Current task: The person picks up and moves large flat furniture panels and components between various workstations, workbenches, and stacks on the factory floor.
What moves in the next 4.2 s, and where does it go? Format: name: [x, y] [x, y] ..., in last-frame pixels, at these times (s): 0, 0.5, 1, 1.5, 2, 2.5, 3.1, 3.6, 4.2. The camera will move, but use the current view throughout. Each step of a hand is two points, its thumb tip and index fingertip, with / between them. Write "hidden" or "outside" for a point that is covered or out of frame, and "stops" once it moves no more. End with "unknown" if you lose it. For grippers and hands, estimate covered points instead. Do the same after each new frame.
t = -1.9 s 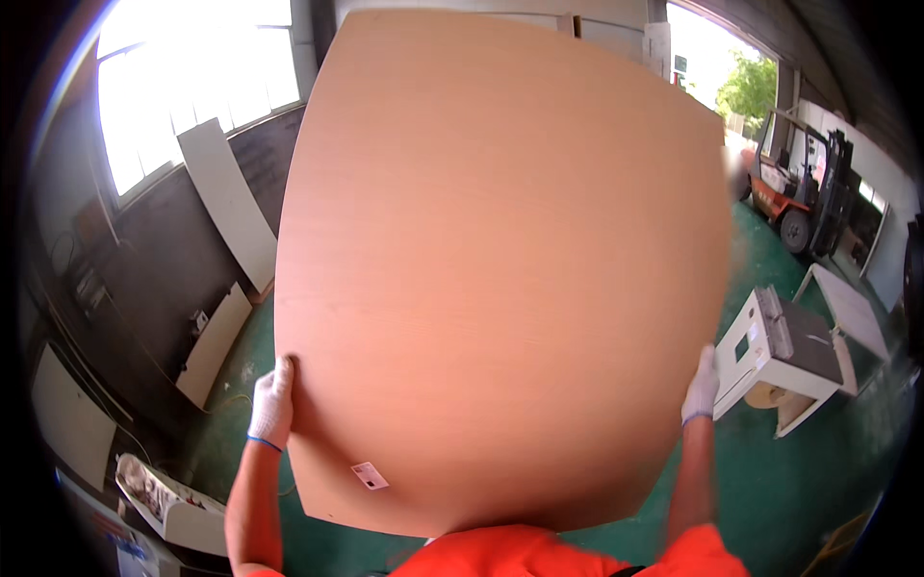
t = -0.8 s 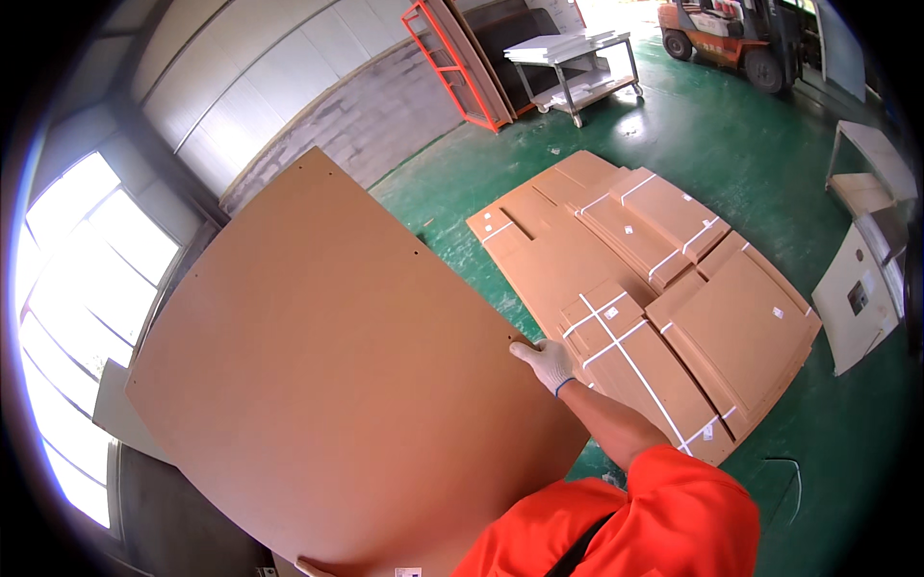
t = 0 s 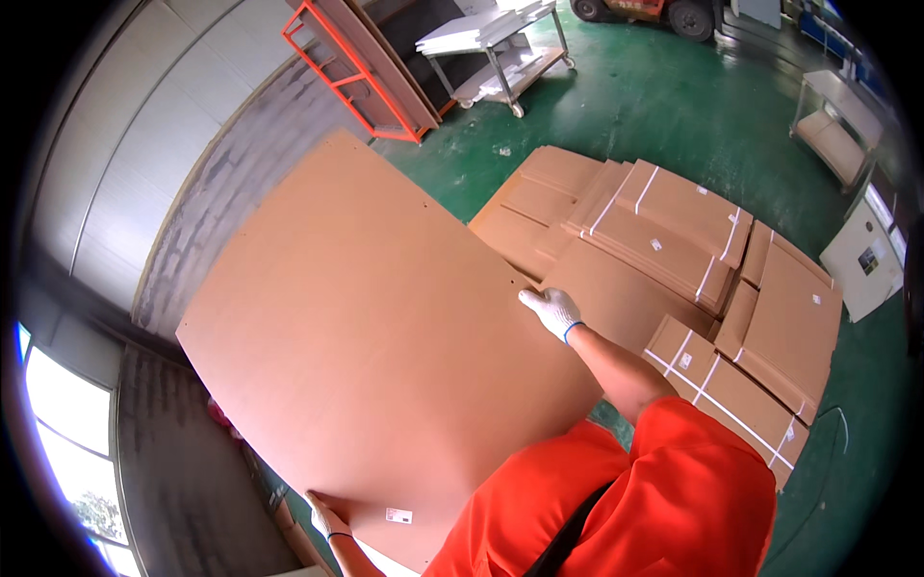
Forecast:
large brown panel: [383, 346] [378, 245] [419, 244] [439, 275] [458, 304] [518, 308] [545, 303] stops
left hand: [303, 495]/[317, 494] [286, 315]/[297, 328] [345, 240]/[340, 256] [417, 218]/[408, 223] [483, 236]/[472, 233] [511, 227]/[517, 216] [443, 274]/[446, 269] [404, 280]/[400, 282] [432, 241]/[429, 243]
right hand: [518, 295]/[534, 309] [483, 243]/[498, 261] [496, 276]/[498, 296] [444, 382]/[437, 390] [417, 409]/[407, 412] [454, 381]/[450, 381] [476, 346]/[478, 344] [417, 338]/[416, 340] [387, 346]/[382, 344]

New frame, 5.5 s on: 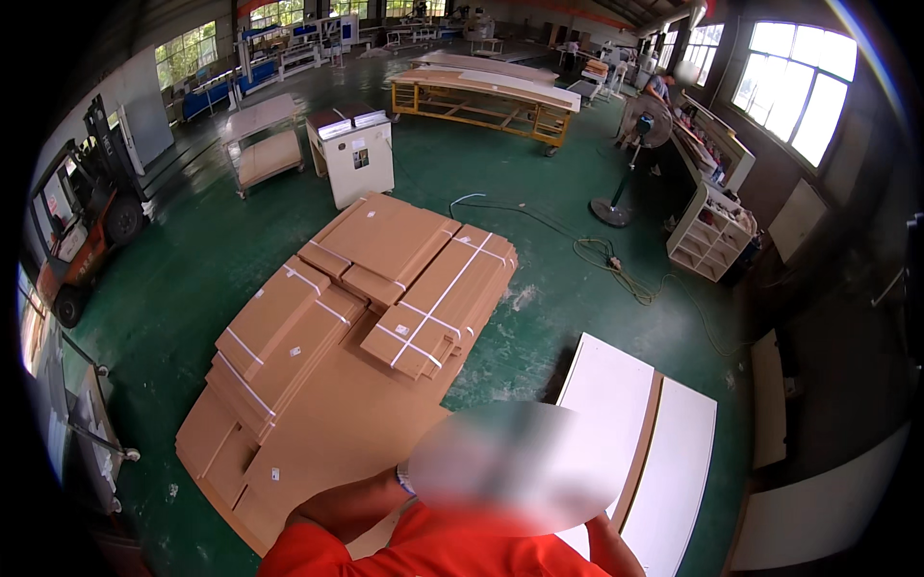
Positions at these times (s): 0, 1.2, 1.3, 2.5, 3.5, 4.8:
left hand: [485, 477]/[491, 481] [619, 167]/[624, 171] [617, 160]/[621, 162] [515, 198]/[512, 198] [508, 130]/[508, 131] [508, 126]/[509, 126]
right hand: [555, 489]/[556, 491] [638, 318]/[637, 327] [643, 284]/[643, 294] [593, 179]/[596, 186] [569, 166]/[572, 171] [567, 117]/[570, 124]

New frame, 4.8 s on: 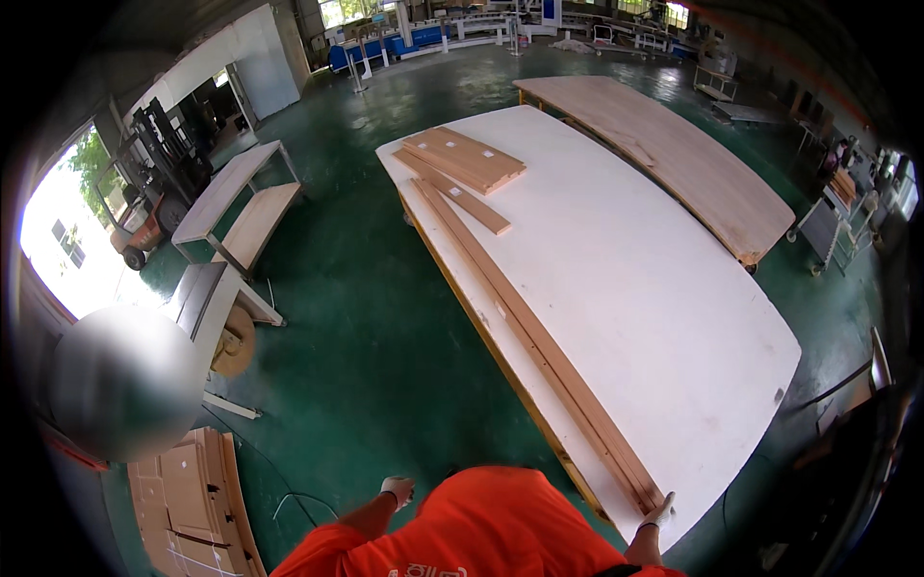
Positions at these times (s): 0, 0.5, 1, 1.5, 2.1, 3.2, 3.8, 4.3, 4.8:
bundle of long wooden strips: [537, 339] [533, 333] [521, 341] [511, 363] [337, 469] [240, 508] [184, 470] [166, 445] [169, 444]
left hand: [412, 480]/[414, 485] [452, 458]/[452, 465] [526, 400]/[526, 408] [504, 387]/[549, 388] [364, 474]/[394, 452] [241, 506]/[259, 497] [193, 459]/[210, 461] [174, 436]/[185, 439] [168, 447]/[174, 447]
right hand: [672, 490]/[666, 501] [637, 476]/[668, 479] [614, 515]/[638, 494] [659, 538]/[677, 515] [556, 435]/[555, 413] [285, 401]/[289, 392] [217, 417]/[225, 409] [220, 422]/[229, 418] [197, 438]/[206, 434]

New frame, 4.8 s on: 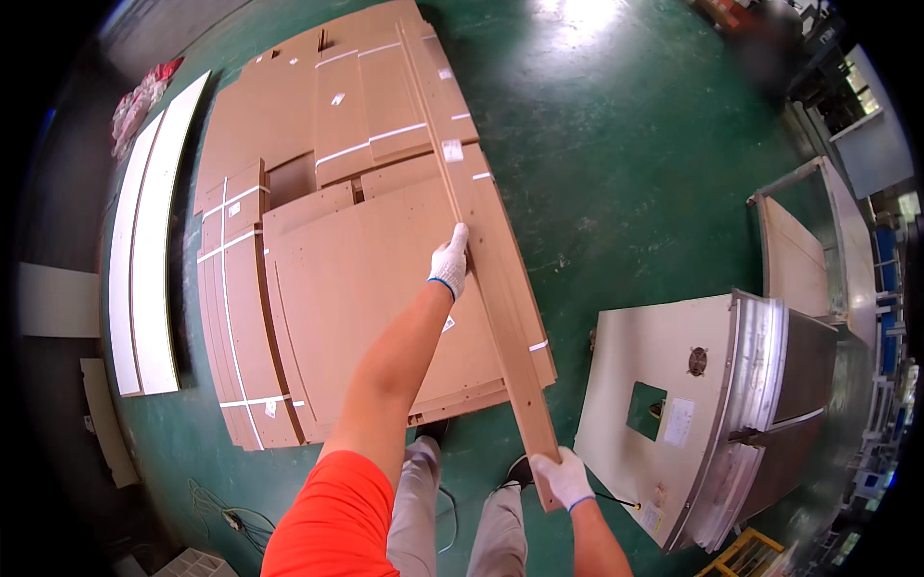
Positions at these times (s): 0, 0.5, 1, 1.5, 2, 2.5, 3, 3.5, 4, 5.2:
bundle of long wooden strips: [474, 216] [488, 227] [464, 210] [452, 181] [449, 179] [449, 179] hidden hidden hidden hidden
medium square brown panel: [372, 296] [381, 309] [348, 302] [353, 306] [353, 306] [353, 306] hidden hidden hidden hidden
left hand: [465, 234]/[473, 246] [510, 333]/[512, 324] [447, 352]/[448, 340] [376, 510]/[370, 504] [365, 476]/[365, 475] [407, 448]/[404, 429] outside [592, 561]/[593, 547] outside [754, 544]/[752, 545]
right hand: [533, 461]/[545, 458] [533, 406]/[538, 408] [513, 369]/[534, 372] [493, 400]/[533, 371] outside outside outside outside outside outside

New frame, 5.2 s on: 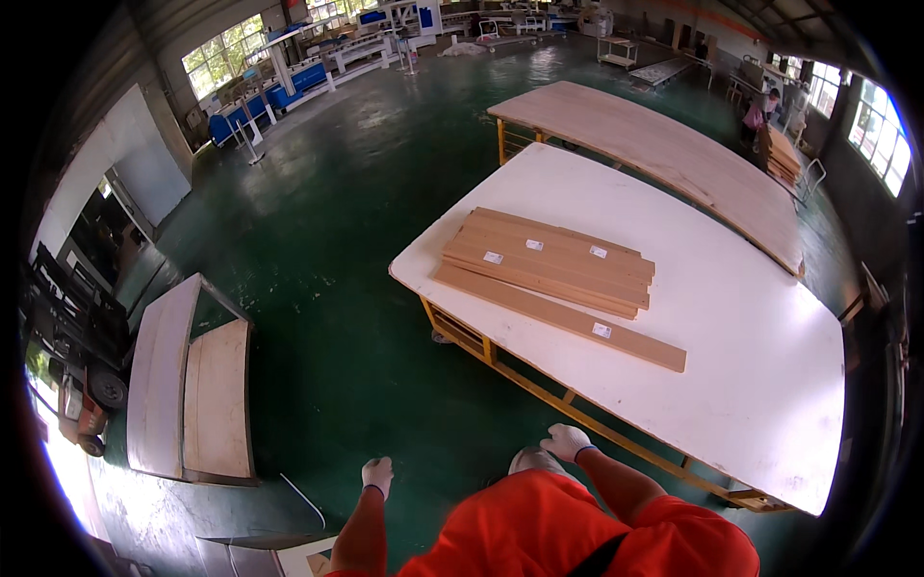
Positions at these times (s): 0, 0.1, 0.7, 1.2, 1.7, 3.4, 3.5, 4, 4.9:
single narrow wooden strip: [560, 316] [560, 316] [560, 322] [597, 343] stops
stack of short wooden boards: [549, 260] [549, 260] [547, 255] [552, 282] [543, 280] [409, 286] [406, 286] [425, 340] [301, 531]
left hand: [389, 459]/[390, 463] [377, 411]/[378, 416] [446, 252]/[443, 254] [504, 235]/[502, 229] [491, 242]/[488, 241] [407, 264]/[394, 275] [404, 265]/[392, 273] [410, 294]/[412, 297] [316, 539]/[341, 526]
right hand: [542, 441]/[553, 435] [526, 421]/[536, 414] [491, 314]/[498, 306] [535, 350]/[546, 345] [470, 283]/[483, 300] [386, 310]/[390, 320] [382, 309]/[386, 320] [367, 356]/[375, 363] [265, 491]/[275, 489]

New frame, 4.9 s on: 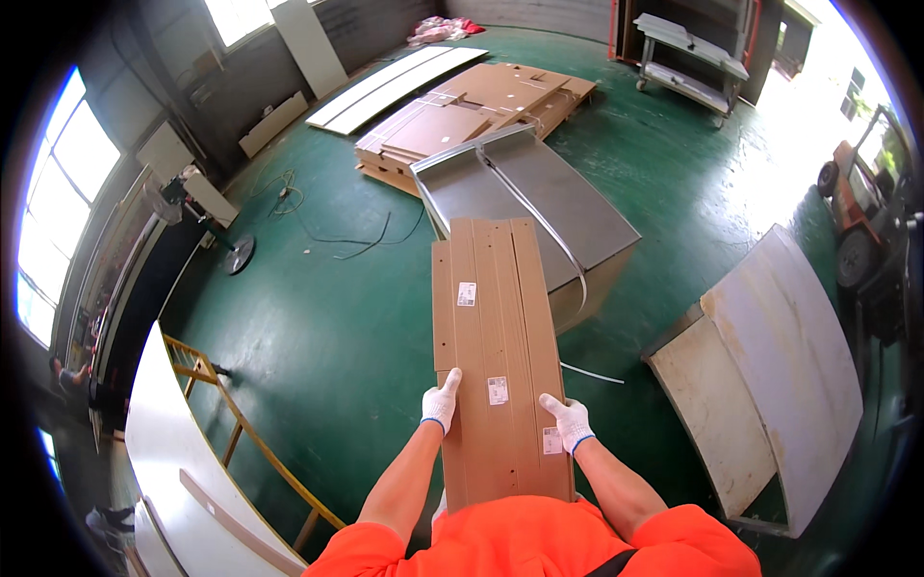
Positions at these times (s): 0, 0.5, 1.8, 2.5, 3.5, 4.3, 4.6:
stack of short wooden boards: [498, 364] [509, 297] [480, 217] [461, 212] [462, 205] [453, 201] [451, 199]
left hand: [458, 370]/[452, 393] [475, 284]/[463, 305] [394, 231]/[390, 247] [355, 223]/[369, 234] [378, 234]/[380, 251] [378, 235]/[378, 248] [381, 227]/[377, 239]
right hand: [544, 398]/[546, 401] [530, 344]/[535, 354] [512, 213]/[527, 240] [493, 212]/[506, 234] [489, 212]/[512, 220] [436, 195]/[458, 174] [430, 200]/[445, 178]

